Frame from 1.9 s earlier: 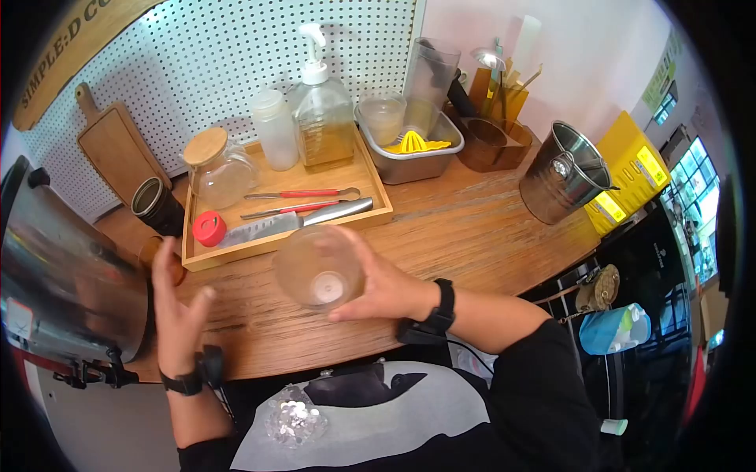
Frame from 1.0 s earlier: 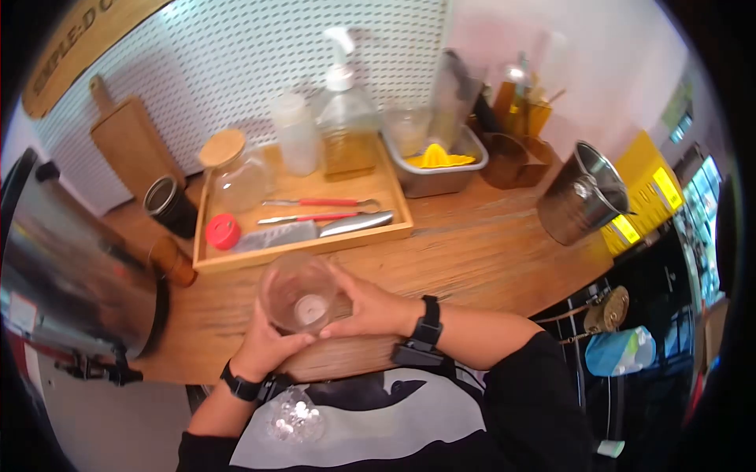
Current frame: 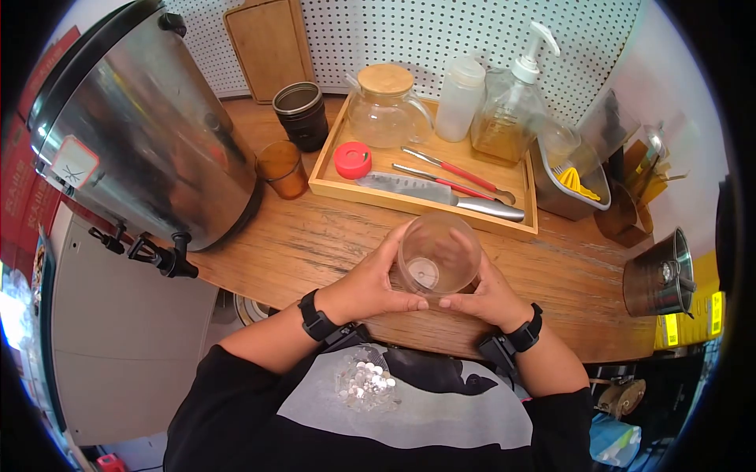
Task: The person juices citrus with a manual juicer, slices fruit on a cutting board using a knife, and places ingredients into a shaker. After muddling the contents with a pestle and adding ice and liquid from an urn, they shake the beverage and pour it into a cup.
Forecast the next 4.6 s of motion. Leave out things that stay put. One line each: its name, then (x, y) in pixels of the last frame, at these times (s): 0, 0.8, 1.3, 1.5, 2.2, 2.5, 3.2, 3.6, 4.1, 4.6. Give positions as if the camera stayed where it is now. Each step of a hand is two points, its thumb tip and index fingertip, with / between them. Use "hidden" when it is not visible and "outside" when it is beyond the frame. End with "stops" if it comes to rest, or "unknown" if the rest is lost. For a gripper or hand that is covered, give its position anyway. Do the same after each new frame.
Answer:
clear plastic shaker cup with measuring marks: (436, 256) (493, 261) (605, 255) stops
wooden cutting board with handle: (270, 50) (270, 50) (270, 50) (276, 52) (267, 18) outside (421, 306) (394, 293) (412, 281) (412, 284)
left hand: (429, 309)/(417, 218) (391, 279)/(403, 197) outside outside outside unknown
right hand: (438, 306)/(445, 230) (485, 311)/(506, 223) (591, 277)/(619, 251) (596, 274)/(626, 256) (594, 274)/(625, 257) (605, 276)/(632, 266) (508, 329)/(512, 297) (509, 323)/(506, 298) (509, 307)/(508, 285) (482, 221)/(486, 199)

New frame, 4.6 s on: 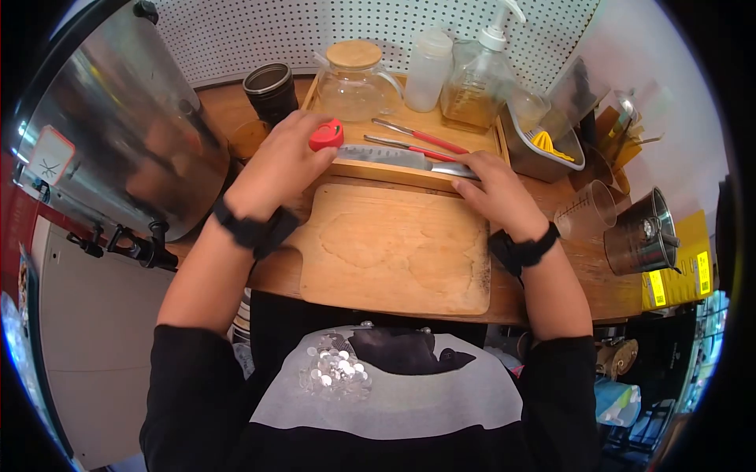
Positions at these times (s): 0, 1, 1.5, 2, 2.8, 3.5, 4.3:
round red lid: (326, 136) (353, 233) (357, 232) (354, 235) (354, 239) (359, 237) (344, 220)
steel kitchen knife: (413, 160) (409, 157) (424, 133) (402, 244) (395, 252) (409, 161) (417, 163)
left hand: (330, 149)/(329, 117) (359, 251)/(355, 215) (359, 258)/(350, 216) (363, 261)/(352, 219) (365, 262)/(348, 219) (361, 264)/(357, 220) (349, 243)/(341, 198)
right hand: (458, 183)/(461, 162) (437, 169)/(445, 165) (451, 158)/(456, 155) (434, 275)/(428, 280) (423, 270)/(435, 277) (438, 173)/(437, 160) (462, 188)/(455, 165)

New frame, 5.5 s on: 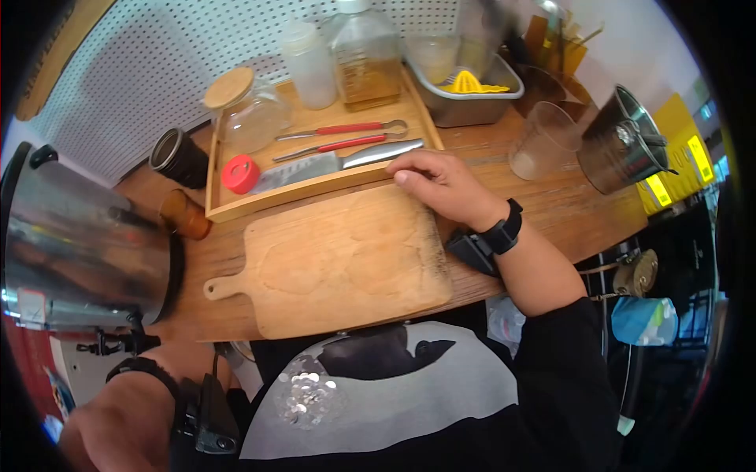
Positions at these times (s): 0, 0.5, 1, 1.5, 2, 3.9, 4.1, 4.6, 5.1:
clear plastic shaker cup with measuring marks: (543, 142) (543, 142) (532, 146) (484, 177) (468, 182) (367, 244) stops
wooden cutting board with handle: (343, 261) (343, 261) (343, 261) (343, 261) (343, 260) (117, 70) (132, 84) (160, 99) (156, 102)
right hand: (398, 178)/(390, 171) (555, 148)/(596, 121) (543, 155)/(558, 131) (493, 202)/(510, 152) (476, 217)/(492, 159) (398, 296)/(393, 190) (398, 298)/(388, 194) (410, 285)/(391, 189) (488, 101)/(488, 83)

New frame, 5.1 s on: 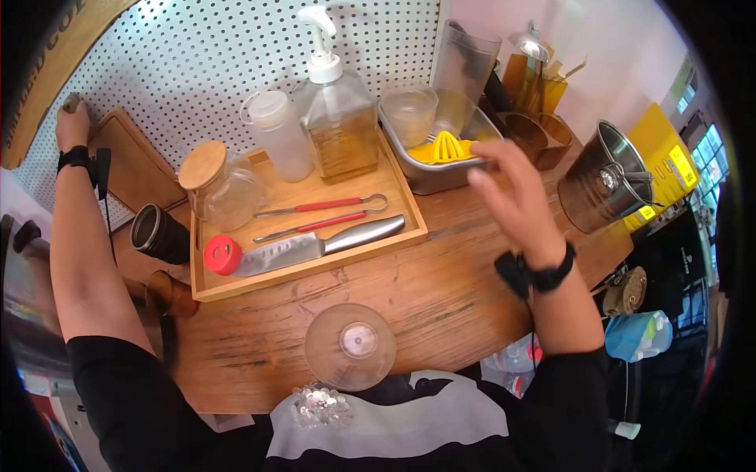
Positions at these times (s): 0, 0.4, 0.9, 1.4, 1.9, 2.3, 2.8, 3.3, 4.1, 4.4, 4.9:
yellow citrus juicer with green strainer: (445, 149) (445, 149) (445, 149) (446, 150) (448, 149) (445, 150) (448, 146) (446, 149) (543, 146) (548, 176) (553, 175)
tall clear plastic cup: (462, 78) (462, 78) (462, 78) (462, 78) (462, 78) (462, 78) (462, 78) (470, 70) (467, 67) (482, 79) (498, 114)
left hand: (81, 99)/(65, 108) (77, 79)/(56, 80) (312, 420)/(242, 287) (361, 393)/(322, 304) (361, 387)/(324, 305) (359, 389)/(323, 304) (461, 287)/(454, 144) (485, 60)/(474, 51) (482, 51)/(466, 45) (499, 35)/(478, 32) (503, 92)/(490, 81)
right hand: (471, 181)/(471, 156) (449, 160)/(456, 158) (502, 141)/(502, 130) (464, 156)/(463, 148) (458, 138)/(460, 133) (459, 159)/(458, 146) (461, 146)/(469, 143) (455, 151)/(458, 144) (591, 162)/(583, 149) (592, 192)/(583, 181) (601, 194)/(592, 181)

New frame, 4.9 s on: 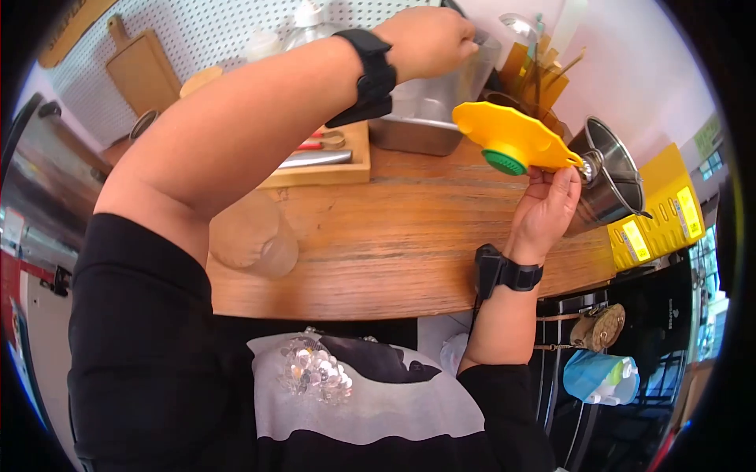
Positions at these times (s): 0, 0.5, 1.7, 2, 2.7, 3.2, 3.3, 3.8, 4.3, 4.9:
yellow citrus juicer with green strainer: (514, 138) (514, 132) (450, 200) (448, 200) (436, 209) (335, 189) (303, 176) (295, 147) (238, 195) (241, 234)
left hand: (466, 49)/(459, 41) (98, 246)/(70, 175) (138, 296)/(130, 266) (139, 293)/(131, 263) (147, 276)/(143, 246) (152, 265)/(159, 194) (164, 264)/(173, 180) (217, 189)/(223, 124) (192, 189)/(215, 142) (203, 210)/(216, 173)
right hand: (569, 171)/(562, 157) (559, 158)/(544, 139) (500, 228)/(488, 221) (501, 227)/(488, 222) (492, 238)/(482, 230) (428, 253)/(424, 218) (392, 238)/(387, 201) (385, 181)/(375, 155) (311, 223)/(314, 189) (284, 298)/(283, 260)

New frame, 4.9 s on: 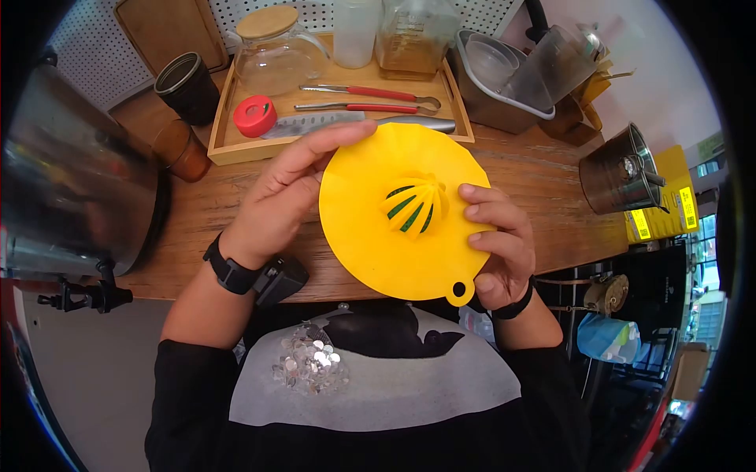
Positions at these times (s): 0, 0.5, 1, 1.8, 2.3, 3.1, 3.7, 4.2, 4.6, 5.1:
yellow citrus juicer with green strainer: (405, 211) (406, 206) (442, 169) (431, 189) (415, 211) (397, 201) (494, 131) (377, 198) (378, 201) (378, 206)
left hand: (331, 179)/(365, 132) (300, 188)/(350, 117) (329, 258)/(344, 109) (406, 223)/(433, 112) (394, 235)/(424, 149) (335, 264)/(344, 121) (383, 266)/(386, 157) (400, 244)/(411, 188) (394, 247)/(405, 189) (392, 243)/(402, 187)
right hand: (476, 281)/(469, 241) (468, 263)/(480, 187) (452, 212)/(451, 130) (506, 162)/(489, 135) (494, 174)/(478, 157) (417, 235)/(400, 161) (562, 152)/(514, 104) (397, 223)/(382, 156) (398, 221)/(380, 155) (401, 232)/(387, 152)

